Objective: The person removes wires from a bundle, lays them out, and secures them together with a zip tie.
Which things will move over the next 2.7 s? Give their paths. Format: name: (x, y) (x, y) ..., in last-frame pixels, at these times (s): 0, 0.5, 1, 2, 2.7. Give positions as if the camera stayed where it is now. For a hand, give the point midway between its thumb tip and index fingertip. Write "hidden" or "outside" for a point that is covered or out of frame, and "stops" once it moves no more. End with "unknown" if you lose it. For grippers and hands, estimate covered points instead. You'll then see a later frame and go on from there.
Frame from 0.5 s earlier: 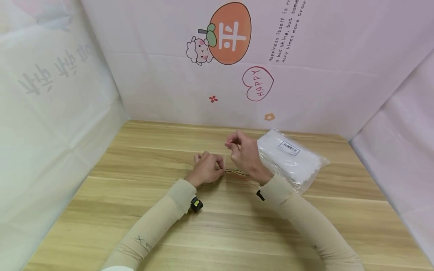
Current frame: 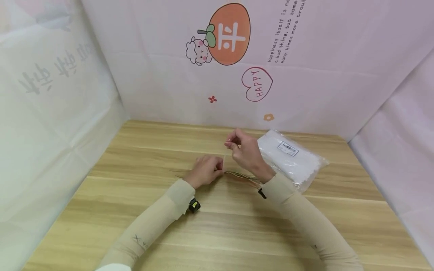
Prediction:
white zip tie: (224, 158) (225, 154) (222, 141) (219, 155) hidden
left hand: (227, 172) (219, 175) (216, 168) (203, 169) unknown
right hand: (233, 141) (237, 149) (230, 167) (240, 169) unknown

